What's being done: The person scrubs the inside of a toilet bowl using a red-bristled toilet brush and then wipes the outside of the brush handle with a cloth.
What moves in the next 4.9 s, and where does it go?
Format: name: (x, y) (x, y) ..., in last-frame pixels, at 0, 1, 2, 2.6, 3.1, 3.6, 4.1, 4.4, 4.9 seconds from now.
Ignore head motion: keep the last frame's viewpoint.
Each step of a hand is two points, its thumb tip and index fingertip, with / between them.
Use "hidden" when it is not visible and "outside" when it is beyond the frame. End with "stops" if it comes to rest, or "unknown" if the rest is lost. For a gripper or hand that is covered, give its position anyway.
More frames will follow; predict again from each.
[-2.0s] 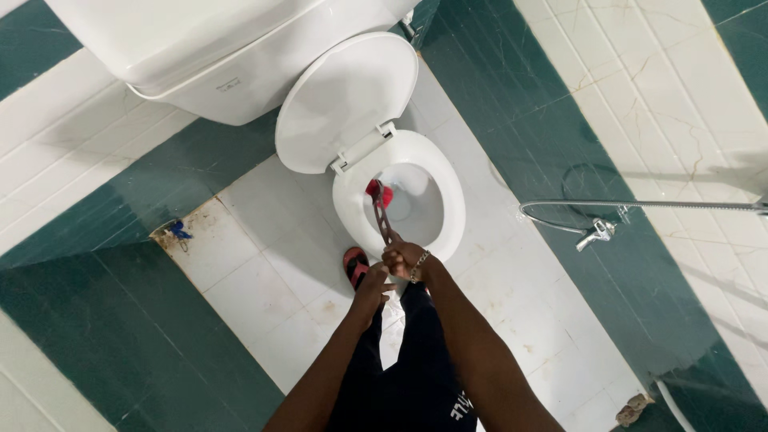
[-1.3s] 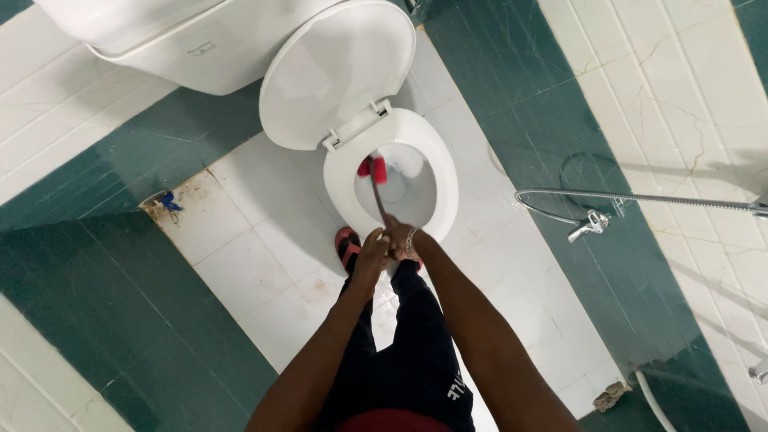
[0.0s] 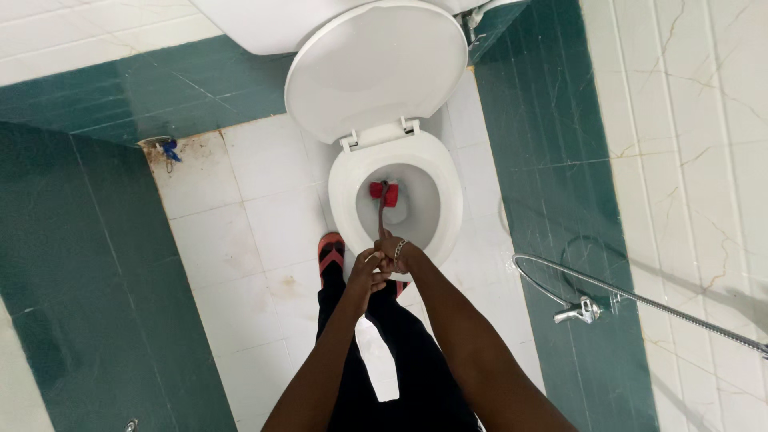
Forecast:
red-bristled toilet brush: (382, 214) (410, 260) (444, 246) (444, 221) (445, 220) (436, 224) (426, 214) (424, 237) (423, 235)
left hand: (378, 254)/(379, 251) (428, 304)/(426, 292) (470, 292)/(464, 279) (450, 289)/(438, 274) (431, 286)/(420, 269) (409, 280)/(412, 280) (396, 278)/(401, 280) (388, 275)/(392, 275) (376, 264)/(381, 259)
right hand: (376, 245)/(377, 235) (414, 301)/(422, 289) (448, 262)/(447, 271) (453, 269)/(454, 261) (447, 257)/(444, 251) (430, 261)/(435, 252) (419, 251)/(425, 241) (420, 264)/(416, 269) (409, 269)/(412, 262)

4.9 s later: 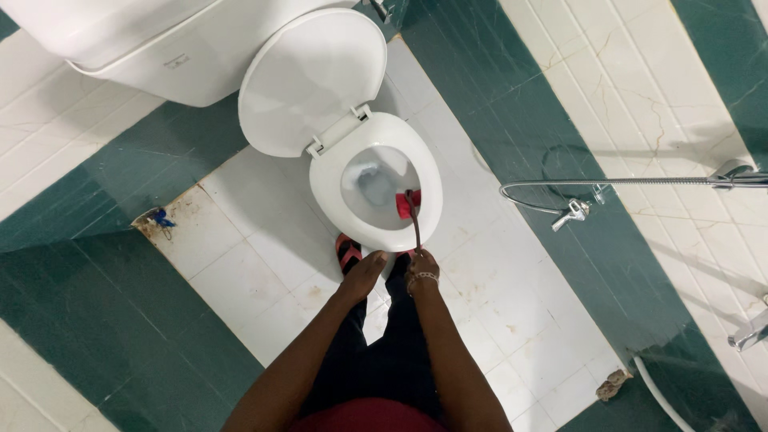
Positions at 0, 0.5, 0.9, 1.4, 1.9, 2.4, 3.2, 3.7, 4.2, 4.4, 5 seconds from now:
red-bristled toilet brush: (414, 216) (416, 197) (397, 189) (387, 188) (397, 204) (392, 182) (384, 206) (390, 204) (412, 220) (389, 195) (421, 230)
left hand: (383, 257)/(386, 252) (375, 253)/(376, 250) (371, 261)/(373, 263) (387, 252)/(389, 251) (377, 253)/(376, 257) (359, 252)/(359, 255) (374, 254)/(375, 257) (382, 256)/(381, 257) (399, 263)/(400, 259) (405, 262)/(405, 261) (425, 256)/(428, 255)
right hand: (414, 250)/(414, 243) (421, 232)/(424, 225) (404, 217)/(409, 206) (400, 221)/(404, 213) (402, 226)/(397, 231) (394, 190)/(392, 188) (399, 237)/(400, 226) (424, 224)/(420, 218) (439, 227)/(436, 227) (419, 220)/(416, 215) (453, 242)/(449, 237)

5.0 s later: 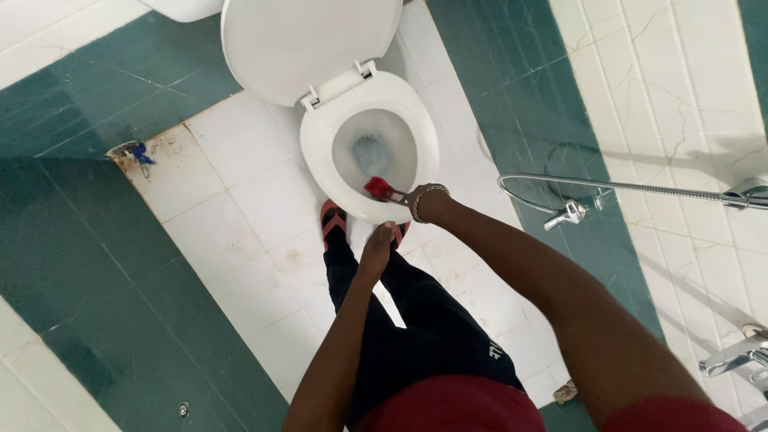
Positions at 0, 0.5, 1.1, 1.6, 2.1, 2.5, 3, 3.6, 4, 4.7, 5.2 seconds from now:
red-bristled toilet brush: (392, 196) (409, 191) (390, 196) (417, 152) (405, 137) (354, 147) (342, 165) (403, 143) (411, 182) (381, 142) (360, 191)
left hand: (389, 223)/(394, 223) (405, 227)/(409, 228) (404, 226)/(404, 222) (379, 213)/(378, 209) (346, 217)/(347, 224) (321, 205)/(326, 213) (321, 198)/(322, 211) (338, 205)/(341, 213) (334, 204)/(336, 205) (313, 202)/(316, 208) (316, 200)/(320, 208)
right hand: (424, 213)/(421, 207) (439, 209)/(438, 192) (402, 218)/(400, 210) (437, 161)/(443, 172) (411, 153)/(417, 163) (356, 184)/(361, 166) (336, 198)/(342, 184) (420, 189)/(424, 190) (423, 208)/(424, 202) (378, 156)/(380, 157) (366, 228)/(363, 225)

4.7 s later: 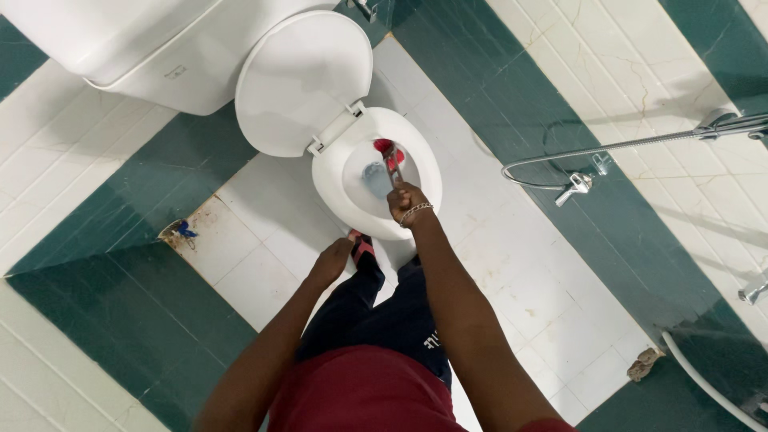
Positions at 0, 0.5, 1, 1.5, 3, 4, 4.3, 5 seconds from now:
red-bristled toilet brush: (394, 172) (387, 219) (383, 221) (365, 186) (391, 203) (338, 162) (331, 134) (320, 89)
left hand: (351, 237)/(354, 243) (354, 235)/(358, 242) (352, 234)/(356, 248) (357, 244)/(363, 254) (354, 246)/(358, 243) (329, 253)/(327, 226) (284, 209)/(296, 186) (265, 177)/(271, 155)
right hand: (395, 184)/(397, 184) (402, 250)/(399, 249) (404, 252)/(398, 247) (379, 216)/(381, 209) (403, 232)/(400, 225) (323, 236)/(334, 195) (273, 187)/(313, 151) (265, 149)/(278, 136)

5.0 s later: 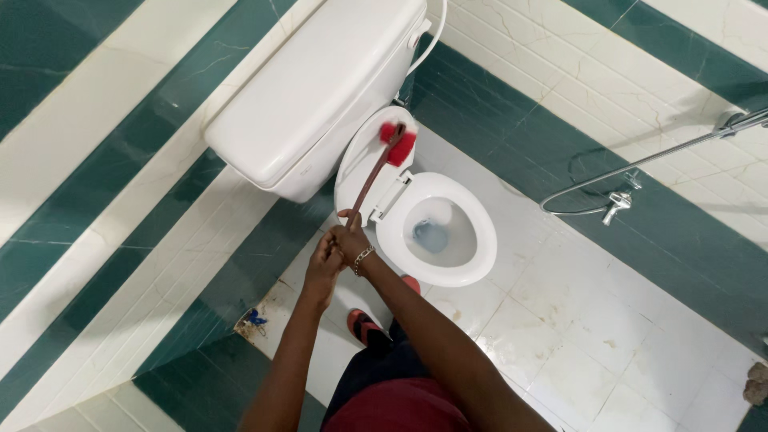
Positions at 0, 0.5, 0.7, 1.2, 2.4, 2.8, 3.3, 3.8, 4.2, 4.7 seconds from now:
red-bristled toilet brush: (373, 175) (369, 170) (371, 185) (377, 175) (361, 191) (339, 238) (318, 263) (326, 228) (323, 240) (336, 250)
left hand: (343, 251)/(342, 233) (343, 234)/(340, 219) (347, 248)/(345, 232) (355, 245)/(351, 226) (337, 291)/(328, 266) (319, 338)/(315, 306) (291, 344)/(294, 321) (288, 329)/(289, 303) (295, 330)/(298, 301) (312, 330)/(313, 307)
right hand: (336, 229)/(342, 218) (334, 218)/(341, 210) (336, 231)/(343, 223) (348, 226)/(354, 218) (328, 262)/(335, 246) (312, 311)/(316, 294) (289, 321)/(296, 307) (287, 304)/(294, 287) (292, 303)/(299, 288) (306, 307)/(313, 290)

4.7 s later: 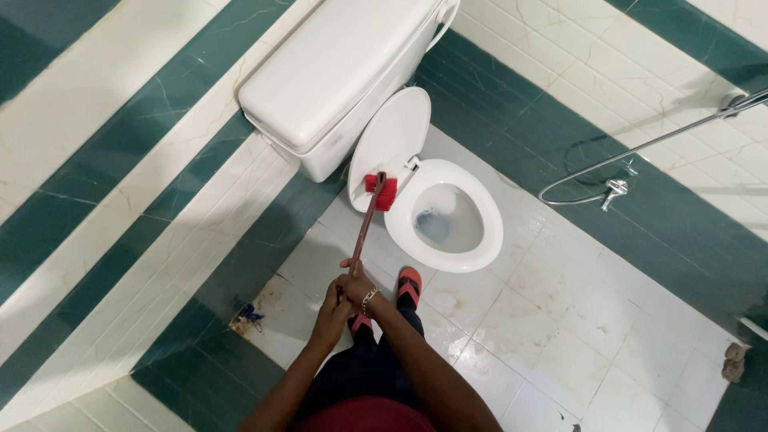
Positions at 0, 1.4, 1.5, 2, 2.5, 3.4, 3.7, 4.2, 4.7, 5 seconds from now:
red-bristled toilet brush: (368, 220) (369, 216) (379, 194) (385, 210) (400, 176) (383, 172) (373, 181) (400, 157) (396, 156) (391, 188)
left hand: (350, 298)/(347, 277) (366, 269)/(365, 261) (372, 253)/(371, 241) (387, 249)/(381, 237) (392, 231)/(381, 214) (379, 279)/(357, 245) (372, 302)/(349, 268) (382, 258)/(378, 243) (382, 251)/(380, 238) (383, 261)/(380, 251)
right hand: (339, 277)/(344, 262) (347, 260)/(346, 247) (358, 242)/(360, 229) (371, 244)/(369, 239) (381, 215)/(381, 205) (361, 233)/(360, 216) (352, 262)/(349, 238) (377, 210)/(375, 191) (375, 196)/(375, 182) (372, 219)/(379, 217)

